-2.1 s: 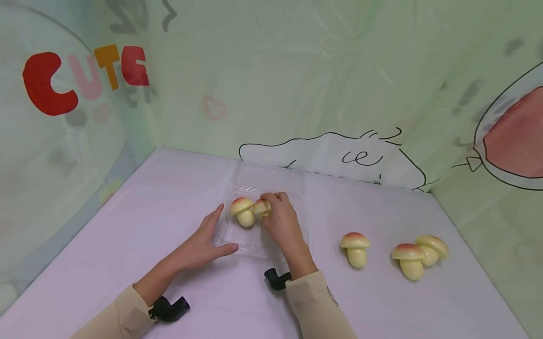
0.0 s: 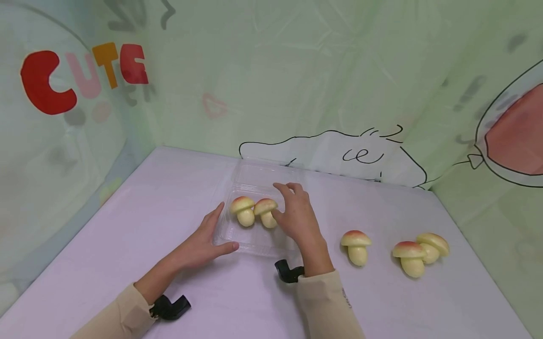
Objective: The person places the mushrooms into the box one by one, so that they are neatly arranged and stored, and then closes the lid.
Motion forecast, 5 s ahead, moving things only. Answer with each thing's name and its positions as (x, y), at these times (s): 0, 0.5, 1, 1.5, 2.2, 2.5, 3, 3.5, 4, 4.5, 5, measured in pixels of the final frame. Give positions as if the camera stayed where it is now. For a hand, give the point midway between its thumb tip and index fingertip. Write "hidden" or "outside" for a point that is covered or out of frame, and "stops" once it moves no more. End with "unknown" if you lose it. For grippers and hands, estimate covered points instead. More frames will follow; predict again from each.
cream toy mushroom with red-tinted cap: (356, 247) (356, 247) (356, 247) (356, 247) (356, 247) (356, 247) (356, 247) (352, 242) (346, 233) (344, 223) (336, 213)
right hand: (287, 197) (295, 194) (303, 193) (314, 192) (332, 201) (342, 209) (352, 229) (357, 234) (356, 226) (353, 216) (345, 205)

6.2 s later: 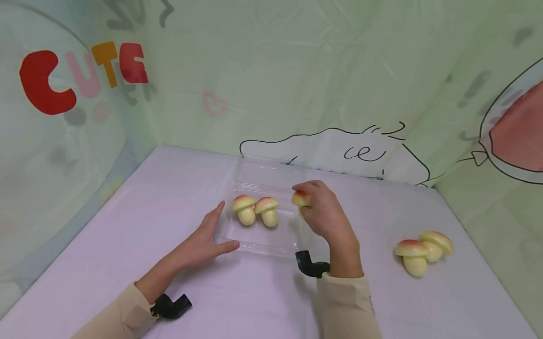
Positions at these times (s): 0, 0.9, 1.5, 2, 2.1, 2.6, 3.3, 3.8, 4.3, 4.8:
cream toy mushroom with red-tinted cap: (302, 202) (290, 207) (288, 209) (287, 211) (287, 211) (286, 212) (286, 212) (287, 212) (291, 214) (291, 214)
right hand: (313, 198) (303, 205) (301, 206) (300, 208) (300, 208) (299, 208) (299, 208) (301, 208) (305, 199) (317, 194)

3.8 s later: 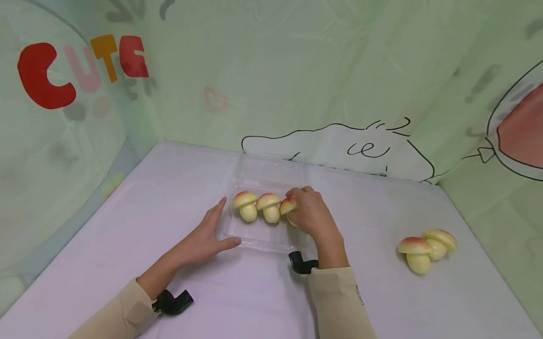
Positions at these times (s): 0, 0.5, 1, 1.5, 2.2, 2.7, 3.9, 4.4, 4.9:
right hand: (304, 205) (308, 196) (320, 191) (335, 193) (362, 200) (393, 209) (424, 235) stops

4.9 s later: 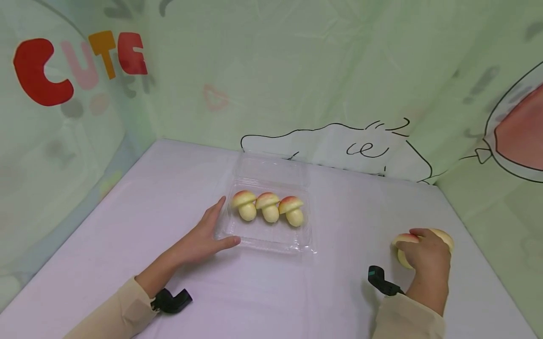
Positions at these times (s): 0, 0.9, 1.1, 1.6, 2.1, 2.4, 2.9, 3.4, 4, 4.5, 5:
cream toy mushroom with red-tinted cap: (406, 249) (400, 225) (394, 216) (382, 205) (369, 200) (363, 198) (350, 195) (338, 194) (326, 192) (305, 192) (280, 199)
right hand: (420, 236) (414, 214) (409, 207) (395, 195) (381, 190) (374, 189) (362, 185) (350, 185) (338, 184) (316, 186) (291, 194)

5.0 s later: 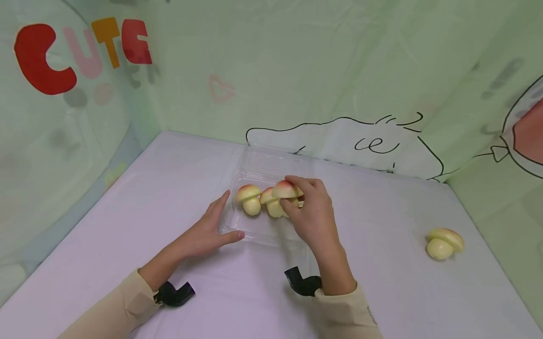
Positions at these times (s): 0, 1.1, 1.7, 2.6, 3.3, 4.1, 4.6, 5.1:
cream toy mushroom with red-tinted cap: (286, 196) (262, 214) (260, 218) (260, 220) stops
right hand: (297, 190) (274, 209) (272, 214) (273, 216) (274, 214) (288, 200) (297, 195) (307, 191)

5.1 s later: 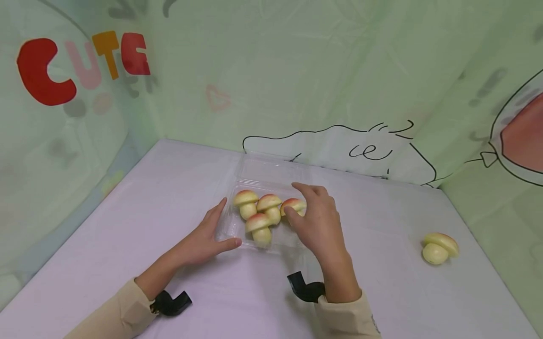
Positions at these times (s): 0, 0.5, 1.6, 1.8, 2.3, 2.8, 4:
right hand: (303, 197) (313, 193) (344, 186) (350, 187) (367, 186) (385, 187) (430, 195)

